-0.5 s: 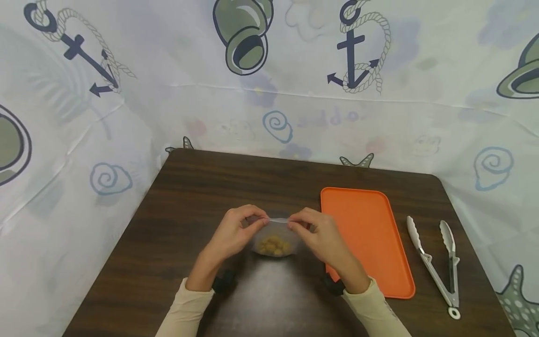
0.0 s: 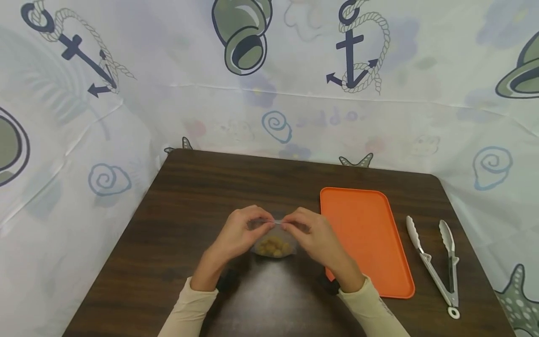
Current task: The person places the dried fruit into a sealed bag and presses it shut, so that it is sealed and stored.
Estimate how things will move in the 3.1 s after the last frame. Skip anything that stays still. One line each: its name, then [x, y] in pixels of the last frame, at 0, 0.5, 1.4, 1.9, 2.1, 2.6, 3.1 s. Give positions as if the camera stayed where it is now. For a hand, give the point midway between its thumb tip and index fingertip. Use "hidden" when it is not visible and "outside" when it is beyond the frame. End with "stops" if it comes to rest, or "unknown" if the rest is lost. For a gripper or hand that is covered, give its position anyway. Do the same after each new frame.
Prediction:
left hand: [267, 224] [270, 225] [268, 227] [255, 224] [253, 225] [251, 225] [247, 231]
right hand: [275, 226] [271, 225] [276, 228] [287, 227] [289, 227] [298, 228] [299, 234]

